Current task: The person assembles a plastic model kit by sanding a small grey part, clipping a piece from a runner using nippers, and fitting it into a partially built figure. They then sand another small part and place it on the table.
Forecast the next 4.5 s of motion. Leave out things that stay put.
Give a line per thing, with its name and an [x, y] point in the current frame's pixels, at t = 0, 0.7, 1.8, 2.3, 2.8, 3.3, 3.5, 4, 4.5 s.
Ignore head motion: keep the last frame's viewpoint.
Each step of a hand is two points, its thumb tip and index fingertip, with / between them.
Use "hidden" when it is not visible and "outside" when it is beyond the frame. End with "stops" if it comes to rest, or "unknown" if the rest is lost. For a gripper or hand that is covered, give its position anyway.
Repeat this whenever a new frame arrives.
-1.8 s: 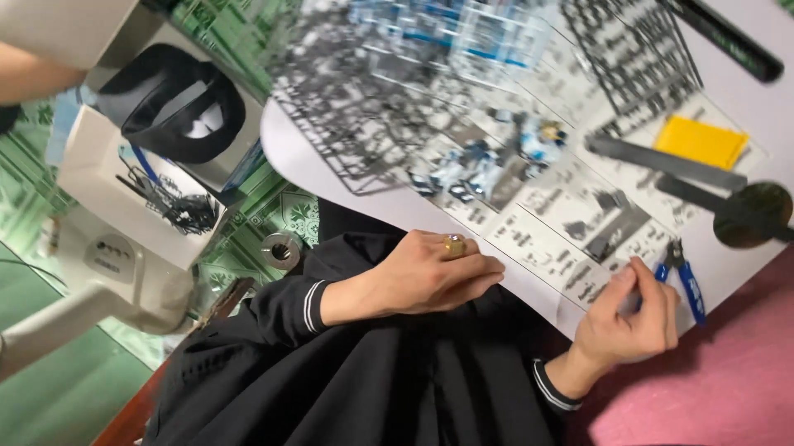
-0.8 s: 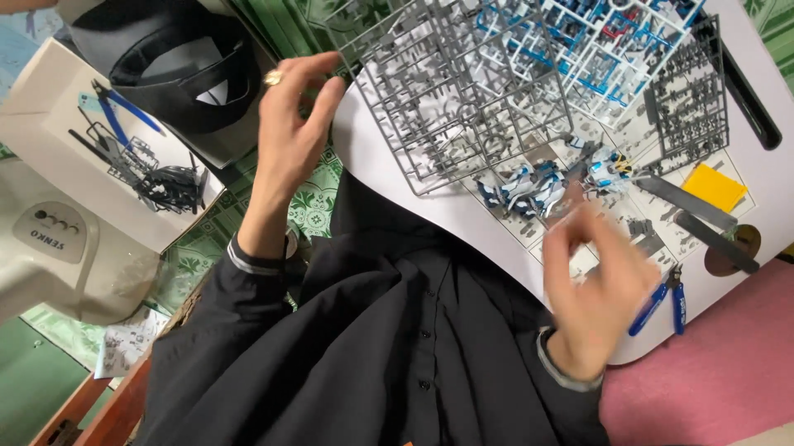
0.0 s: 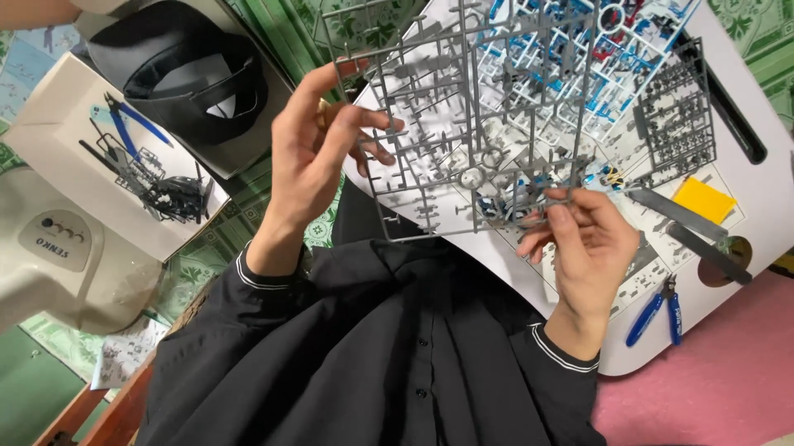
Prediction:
large grey runner: [459, 118] [491, 134] [522, 165] [462, 168] [496, 160] [512, 182] [529, 192] [543, 198] [537, 201]
blue-handled nippers: [663, 306] [663, 306] [663, 306] [663, 306] [662, 303] [680, 322] [680, 327] [692, 334] [680, 349]
left hand: [357, 108]/[361, 63] [401, 164]/[391, 85] [437, 202]/[452, 131] [413, 181]/[413, 149] [452, 169]/[455, 150] [476, 178]/[478, 158] [489, 184]/[494, 163] [490, 194]/[499, 168] [478, 194]/[490, 170]
right hand: [555, 205]/[555, 201] [557, 240]/[556, 236] [589, 258]/[585, 248] [570, 279]/[574, 263] [668, 305]/[705, 304] [715, 345]/[716, 332] [714, 346]/[705, 333] [711, 335]/[721, 343] [714, 358]/[728, 334]

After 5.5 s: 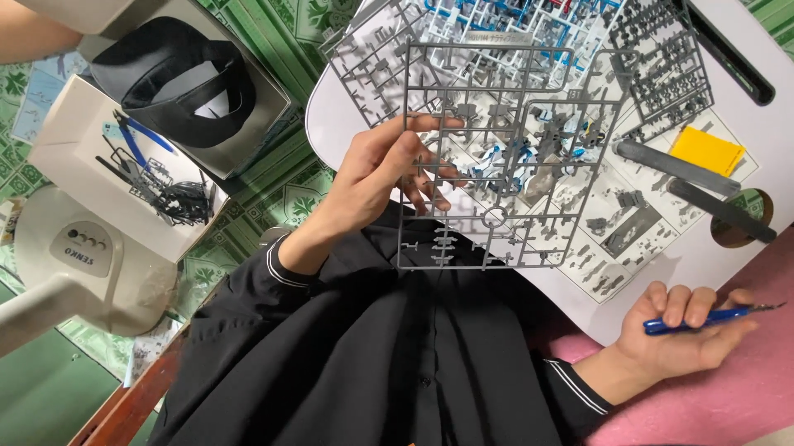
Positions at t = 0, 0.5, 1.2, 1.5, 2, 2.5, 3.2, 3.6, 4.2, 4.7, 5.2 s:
large grey runner: [500, 155] [499, 153] [437, 122] [424, 84] [456, 104] [460, 116] [383, 110] [304, 108] [259, 98] [193, 122] [220, 102]
smaller grey runner: [387, 71] [387, 71] [387, 71] [387, 71] [387, 71] [387, 71] [387, 71] [387, 71] [384, 110] [392, 149] [398, 148]
blue-handled nippers: [707, 318] [691, 314] [665, 346] [689, 310] [657, 268] [625, 234] [553, 218] [478, 141] [506, 152] [517, 213] [514, 234]
left hand: [418, 138]/[455, 123] [409, 130]/[446, 119] [351, 108]/[384, 95] [332, 79]/[355, 65] [337, 95]/[376, 64] [337, 129]/[384, 98] [298, 122]/[320, 95] [242, 112]/[259, 98] [190, 100]/[217, 87] [118, 115]/[150, 103] [185, 113]/[201, 103]
right hand: [745, 321]/[737, 297] [716, 310]/[719, 296] [644, 319]/[639, 339] [676, 285]/[658, 285] [621, 240]/[611, 238] [574, 218]/[568, 215] [504, 202]/[508, 196] [452, 132]/[467, 104] [463, 152]/[462, 145] [466, 198]/[467, 194] [467, 213]/[466, 209]

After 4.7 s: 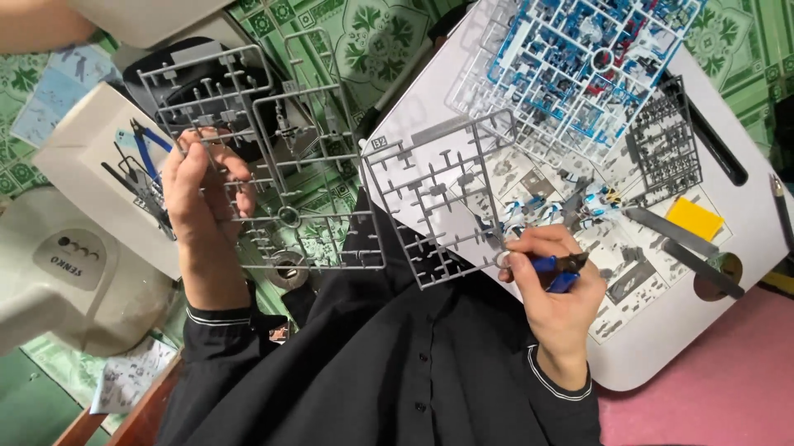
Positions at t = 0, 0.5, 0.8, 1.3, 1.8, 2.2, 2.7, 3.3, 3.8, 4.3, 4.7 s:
large grey runner: [270, 159] [315, 150] [364, 185] [399, 170] [415, 158] [441, 161] stops
smaller grey runner: [444, 198] [447, 198] [392, 196] [367, 144] [395, 136] [427, 146] stops
blue-handled nippers: [558, 268] [548, 284] [485, 278] [560, 325] [688, 345] [673, 315] [668, 318] stops
small grey model part: hidden hidden hidden hidden [617, 281] [617, 281] [617, 281] [633, 300] [651, 327] [645, 347] [649, 358]
small grey model part: hidden hidden hidden hidden hidden hidden hidden [639, 307] [637, 336] [617, 342] [609, 350]
left hand: [191, 143]/[216, 132] [271, 152]/[282, 142] [301, 183]/[325, 169] [324, 147]/[312, 141] [348, 136]/[296, 117] [316, 146]/[290, 108] [597, 292]/[613, 276] [636, 306]/[638, 298] [651, 336]/[659, 321] [647, 352]/[659, 339] [647, 364]/[659, 352]
right hand: [513, 250]/[513, 247] [511, 262]/[509, 258] [462, 261]/[456, 254] [557, 306]/[561, 288] [686, 338]/[716, 322] [668, 310]/[705, 304] [662, 307]/[681, 304] [641, 304]/[642, 302] [642, 336]/[640, 331] [628, 337]/[624, 335] [613, 353]/[615, 341]

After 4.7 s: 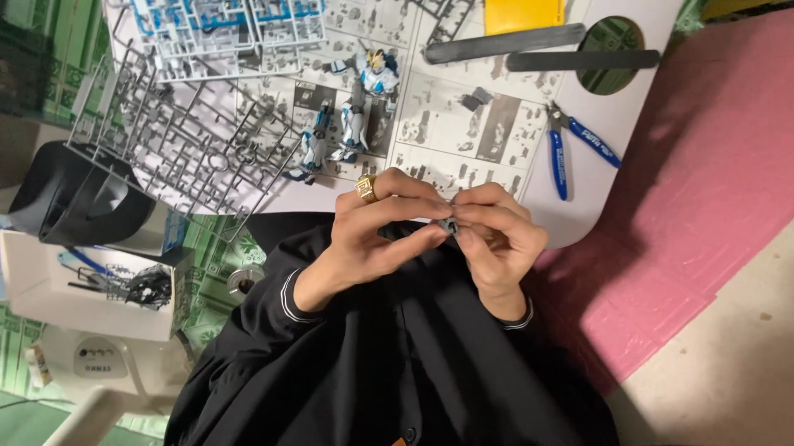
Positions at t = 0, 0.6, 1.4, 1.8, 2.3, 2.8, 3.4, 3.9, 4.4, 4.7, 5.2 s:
small grey model part: [445, 224] [441, 223] [445, 205] [452, 212] [459, 221] [456, 223] [452, 228] [452, 233] [450, 225] [452, 224] [446, 235]
small grey model part: [454, 227] [458, 230] [480, 213] [473, 221] [472, 224] [467, 225] [461, 231] [455, 233] [455, 223] [455, 223] [449, 234]
left hand: [446, 232]/[447, 212] [442, 232]/[448, 213] [443, 217]/[456, 189] [454, 229]/[465, 197] [452, 228]/[461, 204] [449, 230]/[459, 210] [448, 233]/[457, 216] [443, 234]/[452, 223] [451, 232]/[450, 213] [443, 228]/[448, 218] [435, 236]/[439, 233]
right hand: [457, 228]/[459, 212] [448, 230]/[460, 214] [478, 221]/[471, 211] [466, 220]/[476, 208] [460, 226]/[473, 212] [460, 226]/[473, 216] [460, 227]/[469, 220] [453, 223]/[460, 225] [449, 211]/[455, 205] [451, 214]/[455, 207] [451, 229]/[451, 220]

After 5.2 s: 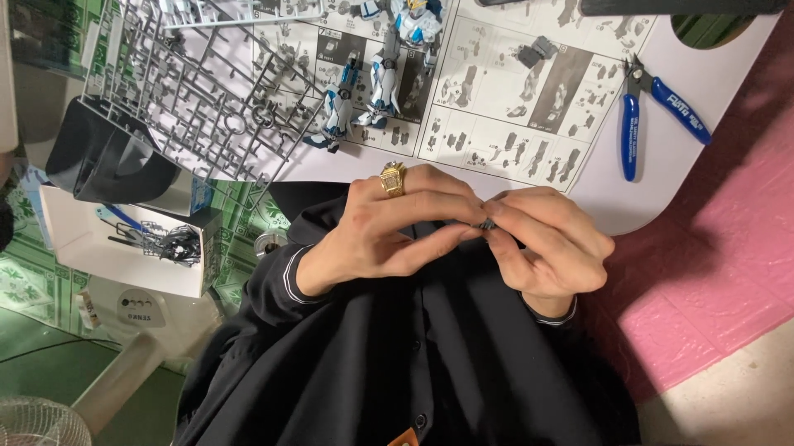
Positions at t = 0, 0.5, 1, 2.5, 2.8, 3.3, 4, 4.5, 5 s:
black sanding stick: [680, 6] [680, 6] [680, 6] [497, 213] [497, 199] [540, 113] [546, 118] stops
grey sanding stick: outside outside outside outside outside outside outside outside [459, 165]
small grey model part: [486, 224] [485, 217] [479, 214] [422, 180] [431, 188] [428, 190] [404, 176] [369, 196] [373, 175]
small grey model part: [490, 224] [489, 218] [484, 216] [422, 180] [433, 188] [431, 190] [407, 176] [373, 195] [376, 175]
left hand: [474, 228]/[479, 225] [474, 222]/[481, 214] [472, 227]/[475, 208] [426, 190]/[406, 181] [414, 202]/[419, 191] [421, 206]/[415, 194] [398, 194]/[391, 183] [373, 209]/[349, 194] [371, 188]/[360, 183]
right hand: [492, 217]/[493, 206] [485, 212]/[495, 201] [485, 206]/[499, 199] [505, 242]/[511, 210] [505, 232]/[515, 193] [541, 149]/[559, 110] [552, 74]/[568, 17] outside [510, 153]/[506, 137]

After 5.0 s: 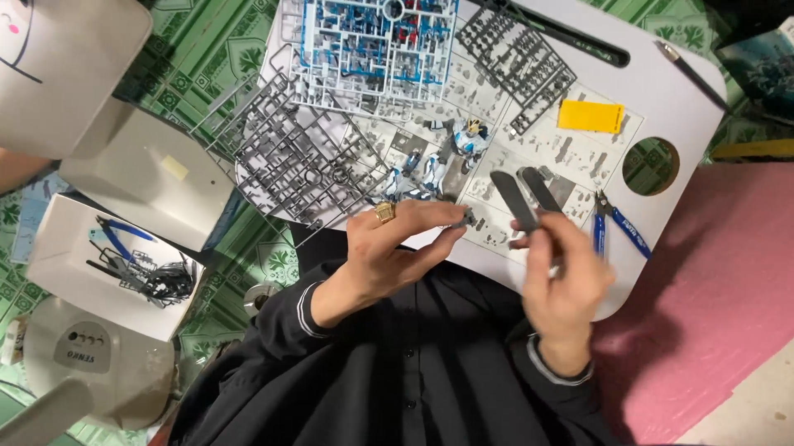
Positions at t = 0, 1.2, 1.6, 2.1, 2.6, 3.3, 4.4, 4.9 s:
grey sanding stick: [527, 221] [482, 215] [491, 206] [506, 211] [553, 263] [526, 260] [521, 257] [550, 253]
small grey model part: [465, 219] [473, 221] [483, 228] [498, 238] [514, 251] [473, 249] [464, 246] [479, 236]
small grey model part: [468, 219] [473, 221] [484, 228] [500, 239] [519, 251] [474, 249] [466, 246] [482, 236]
left hand: [457, 229]/[460, 221] [471, 234]/[468, 221] [475, 229]/[479, 214] [489, 236]/[496, 229] [509, 259]/[518, 248] [478, 253]/[487, 239] [459, 252]/[466, 242] [480, 241]/[488, 229]
right hand: [542, 227]/[540, 216] [488, 252]/[490, 220] [496, 250]/[497, 216] [513, 249]/[516, 214] [550, 282]/[552, 247] [515, 255]/[492, 243] [516, 256]/[483, 246] [534, 251]/[519, 235]

